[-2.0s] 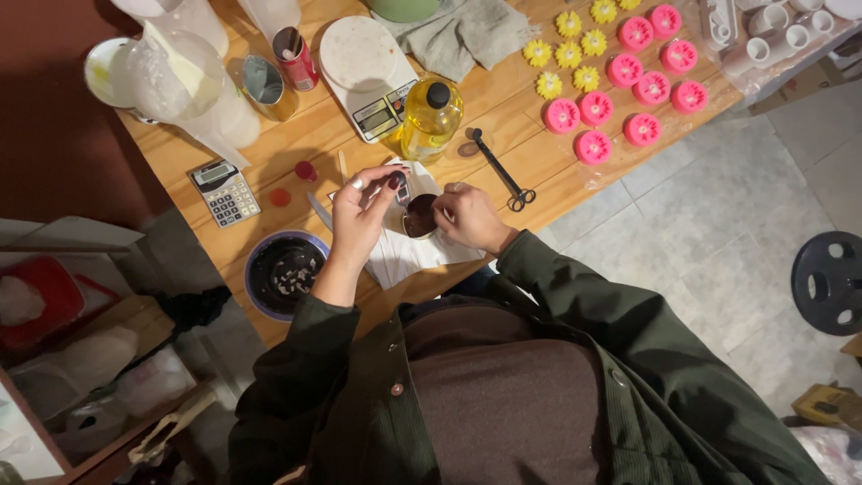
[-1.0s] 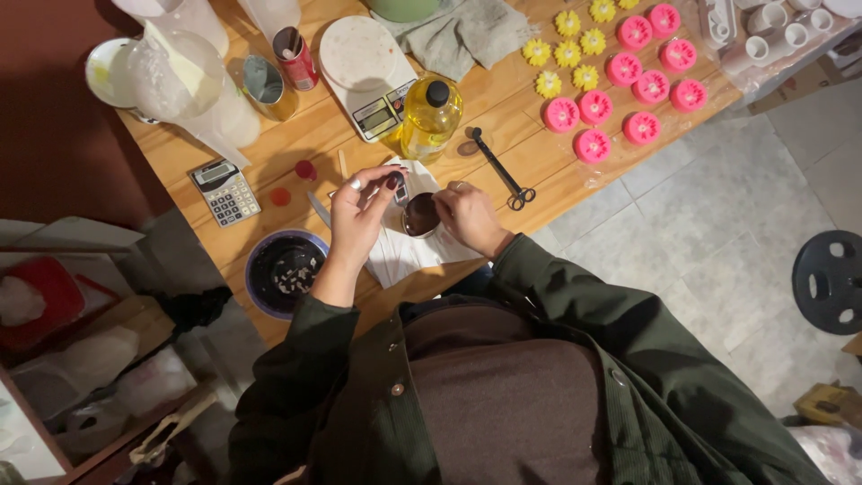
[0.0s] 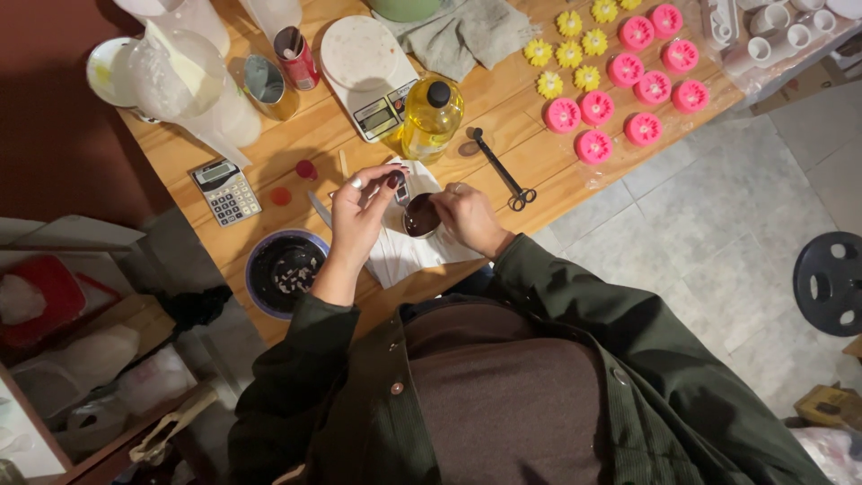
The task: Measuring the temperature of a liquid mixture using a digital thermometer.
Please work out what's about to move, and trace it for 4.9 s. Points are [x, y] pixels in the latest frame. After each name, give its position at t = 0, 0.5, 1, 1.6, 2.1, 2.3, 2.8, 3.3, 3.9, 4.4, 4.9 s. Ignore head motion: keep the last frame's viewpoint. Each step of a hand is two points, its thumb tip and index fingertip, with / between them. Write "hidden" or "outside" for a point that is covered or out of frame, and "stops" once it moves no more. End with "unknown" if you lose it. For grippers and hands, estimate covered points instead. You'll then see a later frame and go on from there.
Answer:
right hand: [437, 208]/[432, 203] [438, 209]/[434, 203] [436, 210]/[432, 206] [437, 206]/[431, 200] [432, 208]/[428, 203] [436, 213]/[440, 211] [436, 210]/[438, 208] [438, 210]/[436, 204] [431, 225]/[426, 217] stops

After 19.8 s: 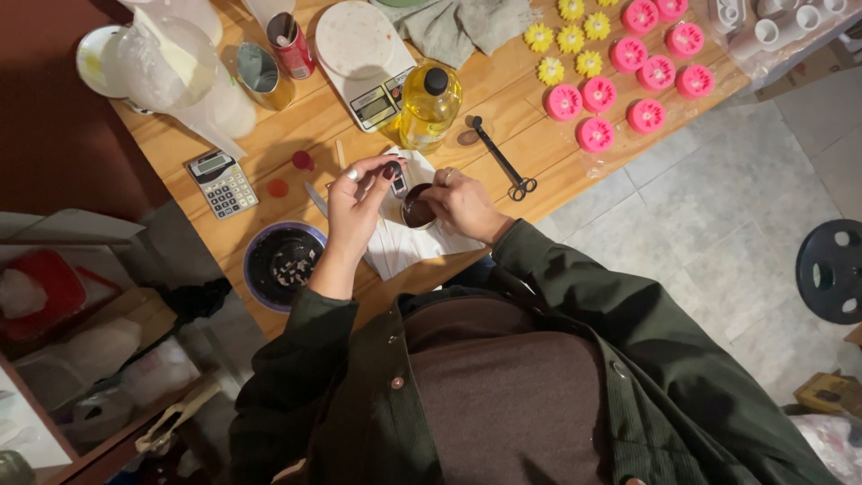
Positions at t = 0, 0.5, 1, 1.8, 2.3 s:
left hand: [390, 171]/[394, 161] [390, 172]/[394, 162] [389, 172]/[393, 161] [386, 190]/[388, 177] [381, 180]/[384, 167]

